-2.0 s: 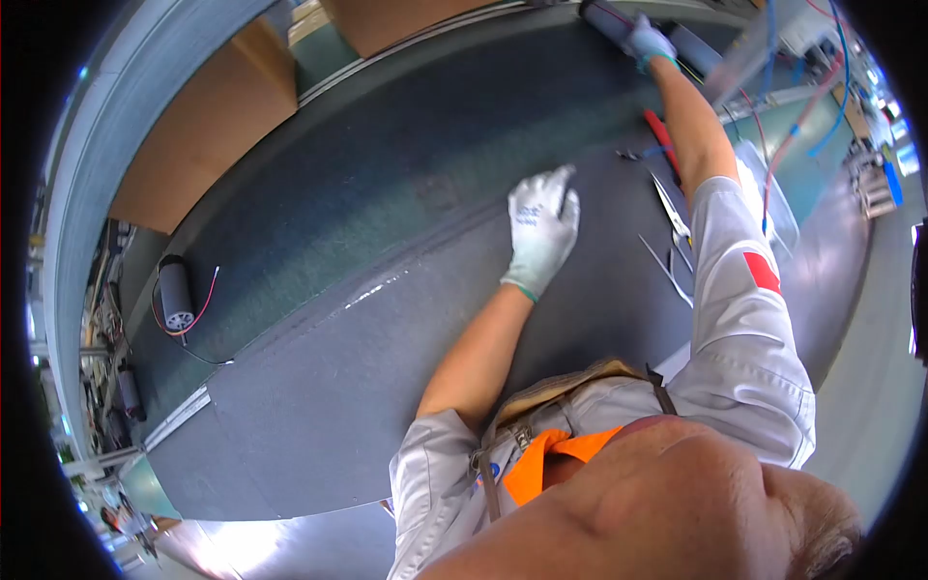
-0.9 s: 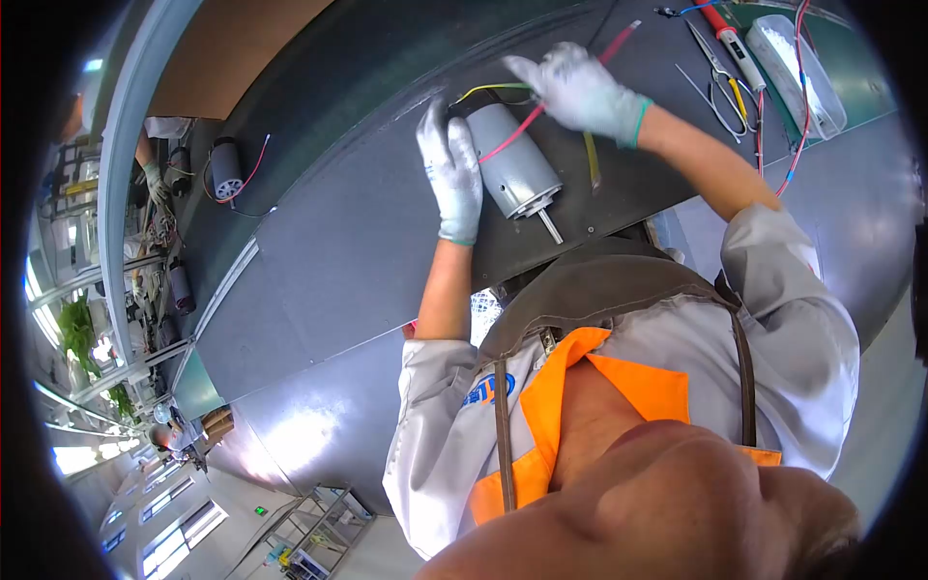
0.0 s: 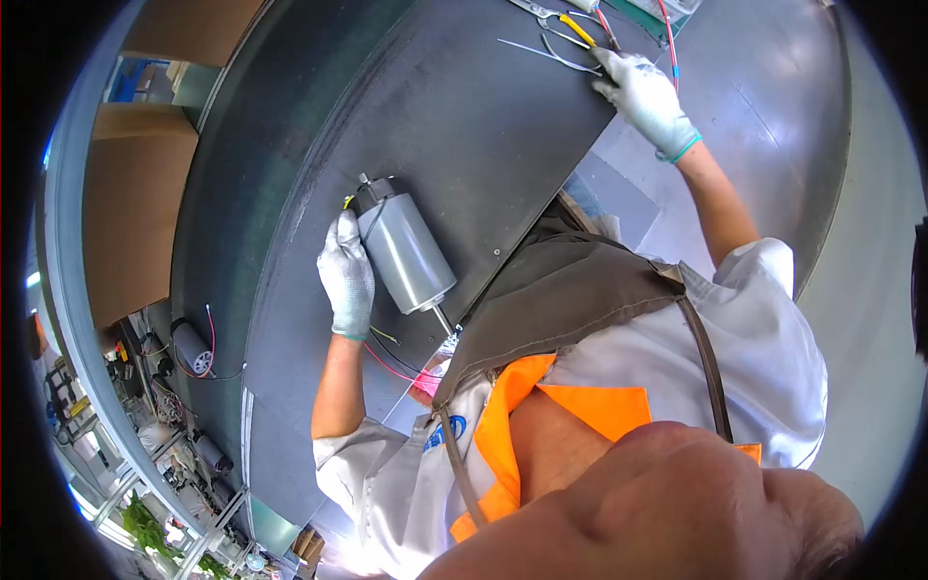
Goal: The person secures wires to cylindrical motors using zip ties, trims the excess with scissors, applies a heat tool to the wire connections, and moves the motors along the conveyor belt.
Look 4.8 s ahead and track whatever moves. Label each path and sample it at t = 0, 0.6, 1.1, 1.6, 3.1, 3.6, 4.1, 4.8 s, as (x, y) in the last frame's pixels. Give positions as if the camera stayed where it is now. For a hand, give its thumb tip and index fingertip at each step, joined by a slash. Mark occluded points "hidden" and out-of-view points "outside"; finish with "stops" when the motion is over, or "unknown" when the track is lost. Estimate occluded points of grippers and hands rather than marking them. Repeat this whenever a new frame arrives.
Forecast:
gray cylindrical motor with wires: (403, 249) (406, 248) (393, 247) (401, 235) (429, 220) (440, 209) (451, 215) (452, 212)
white zip tie: (548, 55) (454, 170) (410, 237) (375, 226) (412, 160) (433, 141) (432, 151) (436, 101)
left hand: (344, 215)/(347, 216) (359, 229)/(372, 248) (351, 231)/(357, 273) (350, 215)/(366, 222) (404, 174)/(398, 161) (410, 181)/(394, 165) (436, 167)/(427, 168) (442, 157)/(431, 141)
right hand: (603, 81)/(596, 51) (500, 186)/(490, 183) (442, 212)/(436, 202) (418, 217)/(409, 221) (407, 159)/(392, 153) (432, 111)/(432, 114) (409, 120)/(413, 130) (551, 39)/(551, 18)

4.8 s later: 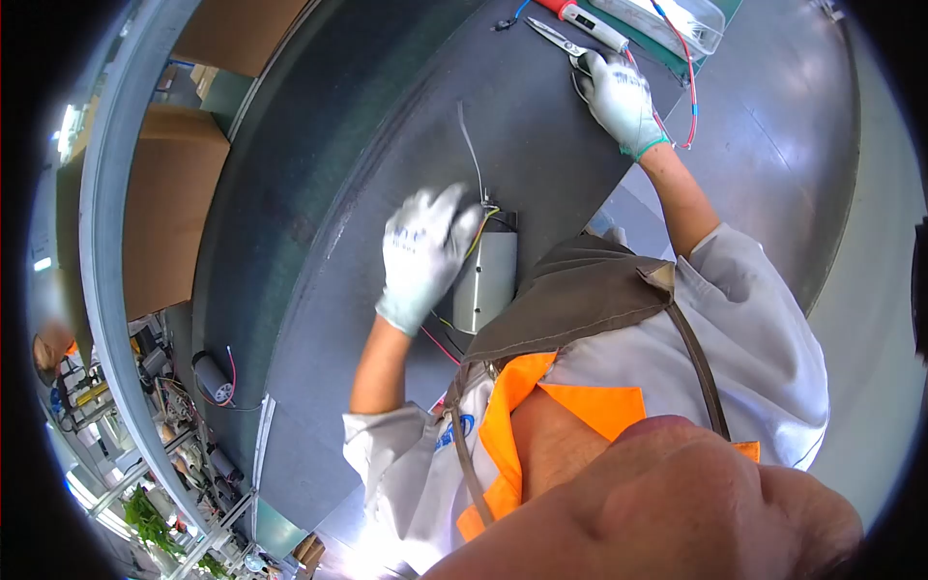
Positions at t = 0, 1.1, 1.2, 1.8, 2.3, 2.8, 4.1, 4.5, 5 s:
gray cylindrical motor with wires: (487, 273) (487, 273) (487, 273) (504, 250) (318, 108) (308, 137) (301, 139) (302, 121) (286, 136)
scissors with yellow handle: (577, 52) (543, 197) (554, 181) (599, 103) stops
red and white probe tool: (580, 17) (580, 17) (580, 17) (580, 17) (580, 17) (580, 17) (580, 17) (580, 17) (456, 73)
blue test lead with clip: (505, 23) (505, 23) (505, 23) (505, 23) (505, 23) (500, 162) (473, 150) (438, 171) (434, 179)
white zip tie: (473, 152) (464, 179) (426, 211) hidden hidden hidden hidden hidden hidden
left hand: (478, 214)/(466, 196) (421, 154)/(450, 153) (392, 183)/(412, 178) (520, 279)/(462, 242) (346, 197)/(347, 186) (412, 172)/(434, 159) (406, 152)/(425, 144) (383, 171)/(400, 155) (372, 184)/(394, 165)
right hand: (589, 81)/(589, 58) (567, 228)/(550, 183) (564, 216)/(563, 177) (524, 197)/(532, 218) (497, 57)/(494, 40) (493, 175)/(491, 175) (469, 158)/(446, 128) (510, 101)/(486, 48) (488, 67)/(469, 52)

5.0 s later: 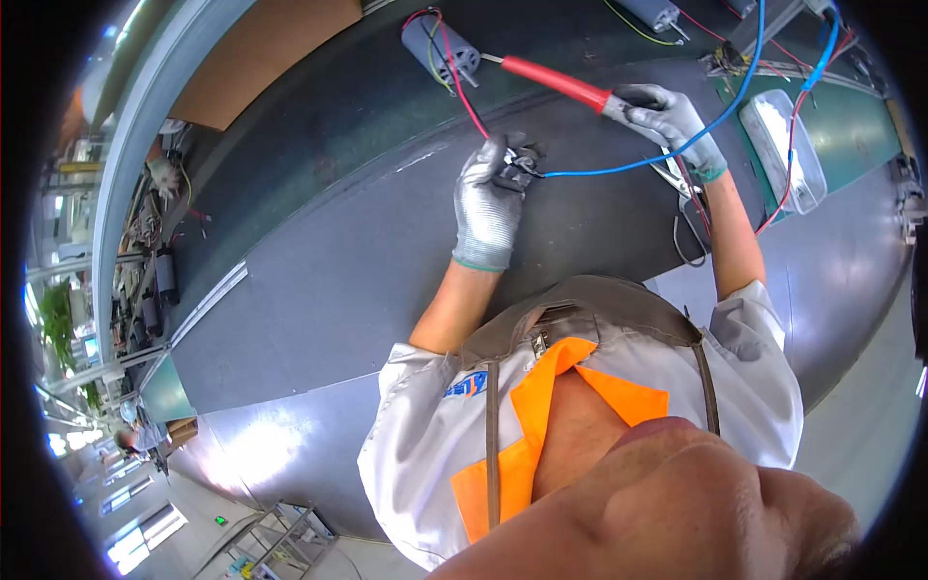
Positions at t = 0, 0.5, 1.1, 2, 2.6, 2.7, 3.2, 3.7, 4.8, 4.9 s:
gray cylindrical motor with wires: (439, 48) (430, 45) (432, 46) (420, 61) stops
gray cylindrical motor with wires: (648, 12) (648, 12) (648, 12) (586, 6) (544, 199) (548, 232) (518, 241) (518, 234) (573, 241) (572, 240)
red and white probe tool: (597, 99) (578, 96) (740, 120) stops
blue test lead with clip: (528, 170) (533, 173) (537, 191) (644, 108) (683, 80) stops
white zip tie: hidden hidden hidden hidden hidden hidden hidden hidden (748, 159) (686, 191)
left hand: (487, 140)/(514, 138) (493, 140)/(512, 142) (505, 127)/(510, 132) (669, 180)/(677, 152) (546, 141)/(528, 105) (539, 175)/(526, 147) (513, 182)/(497, 207) (482, 176)/(490, 209) (554, 204)/(530, 225) (552, 201)/(535, 219)
right hand: (630, 114)/(621, 91) (607, 108)/(602, 88) (611, 217)/(582, 205) (609, 34)/outside (583, 250)/(583, 191) (600, 244)/(585, 199) (436, 360)/(438, 346) (795, 132)/(796, 127) (807, 141)/(799, 123) (740, 161)/(729, 148)

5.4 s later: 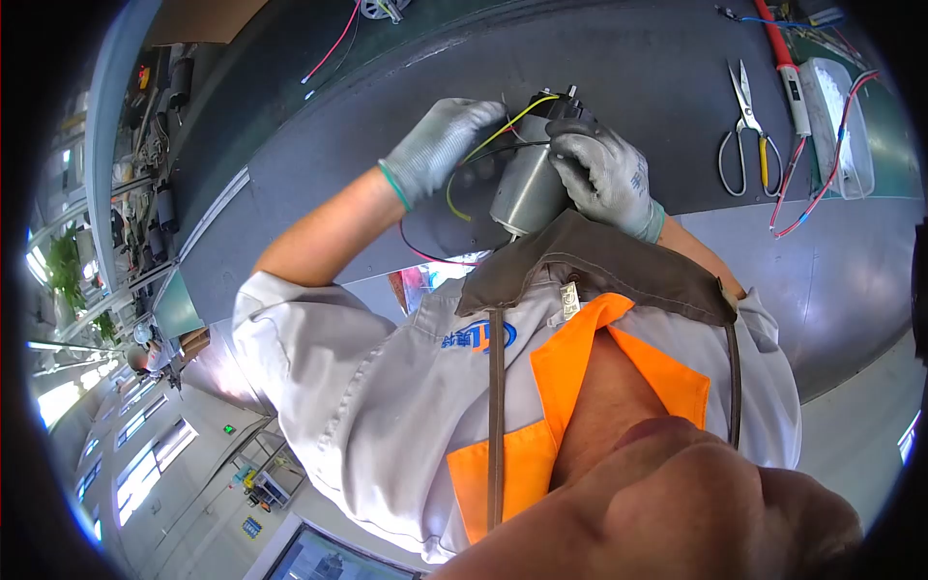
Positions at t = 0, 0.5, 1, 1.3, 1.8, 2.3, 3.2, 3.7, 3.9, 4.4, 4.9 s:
gray cylindrical motor with wires: (538, 171) (548, 170) (566, 178) (572, 180) (581, 188) (583, 190) (587, 178) (587, 178) (587, 178) outside outside
scissors with yellow handle: (748, 120) (748, 120) (748, 120) (748, 120) (748, 120) (748, 120) (686, 162) (754, 121) (765, 127) stops
blue test lead with clip: (729, 14) (729, 14) (729, 14) (729, 14) (729, 14) (729, 14) (729, 14) (729, 14) (729, 14) (729, 14) (660, 68)
white zip tie: (512, 125) (562, 87) (590, 99) (614, 99) (626, 114) (643, 107) (633, 65) hidden hidden hidden hidden
left hand: (507, 115)/(514, 133) (543, 103)/(545, 100) (580, 106)/(583, 94) (570, 112)/(571, 98) (611, 131)/(607, 124) (600, 145)/(602, 129) (632, 34)/(654, 61) (420, 264)/(443, 191) (535, 195)/(509, 117) outside (579, 22)/(601, 26)
right hand: (556, 161)/(555, 147) (579, 88)/(571, 59) (596, 102)/(587, 89) (633, 85)/(637, 78) (642, 74)/(631, 82) (652, 43)/(638, 44) (684, 192)/(688, 144) (742, 139)/(750, 105) (672, 147)/(661, 163) (649, 7)/outside (673, 75)/(667, 75)

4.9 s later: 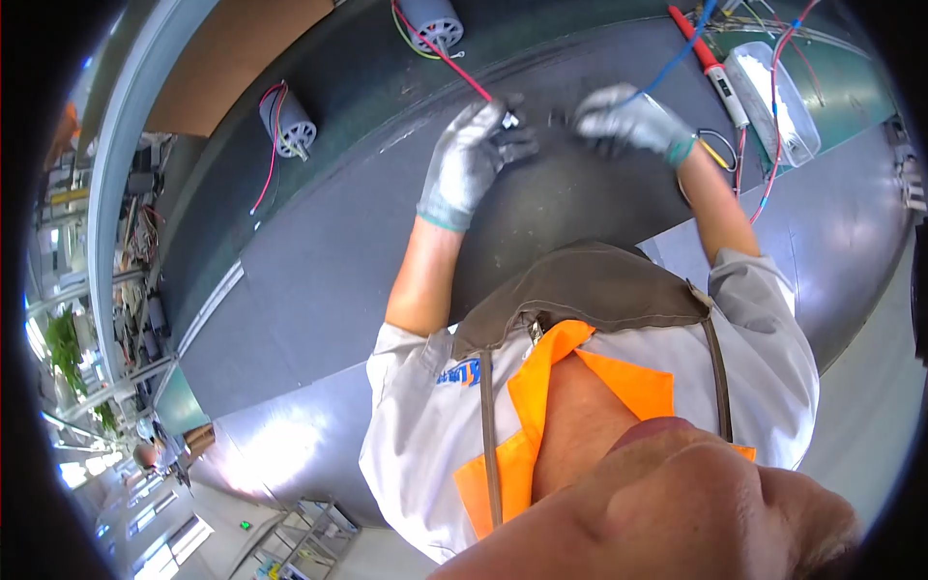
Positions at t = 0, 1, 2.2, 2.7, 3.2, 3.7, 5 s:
gray cylindrical motor with wires: outside outside outside outside outside outside (562, 159)
red and white probe tool: (712, 68) (712, 68) (551, 67) (672, 60) (726, 60) stops
blue test lead with clip: (574, 120) (554, 118) (520, 114) (533, 113) (630, 96) hidden (675, 30)
left hand: (487, 105)/(509, 101) (507, 89)/(519, 94) (481, 89)/(507, 84) (500, 88)/(515, 87) (341, 150)/(305, 148) (566, 91)/(562, 59) (474, 120)/(498, 156)
right hand: (583, 126)/(581, 126) (571, 120)/(553, 93) (583, 71)/(569, 56) (690, 83)/(687, 67) (667, 89)/(668, 98) outside (504, 300)/(500, 295)

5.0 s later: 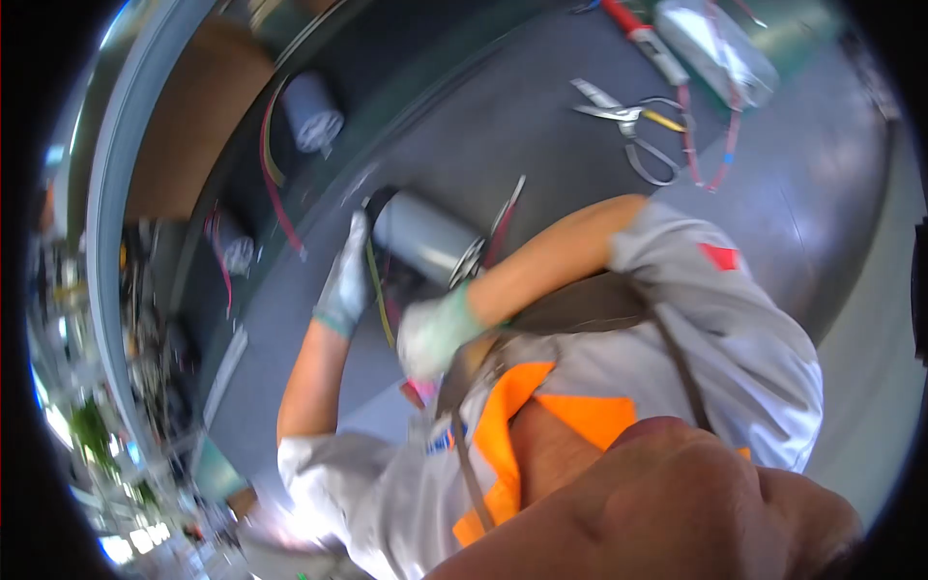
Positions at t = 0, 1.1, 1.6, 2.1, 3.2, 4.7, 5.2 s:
gray cylindrical motor with wires: (425, 236) (481, 226) (488, 220) (466, 226) (475, 208) (522, 208) (524, 195)
scissors with yellow handle: (629, 115) (629, 115) (629, 115) (629, 115) (629, 115) (629, 115) (637, 94)
white zip tie: hidden hidden (713, 5) (564, 125) (464, 146) (529, 136) (523, 88)
left hand: (354, 209)/(396, 229) (443, 190)/(430, 214) (453, 176)/(442, 217) (424, 190)/(433, 207) (460, 166)/(461, 159) (510, 173)/(507, 165) (520, 143)/(505, 122)
right hand: (434, 364)/(432, 358) (697, 2)/outside outside (619, 64)/(603, 44) (468, 129)/(451, 112) (523, 107)/(526, 117) (644, 103)/(651, 81)

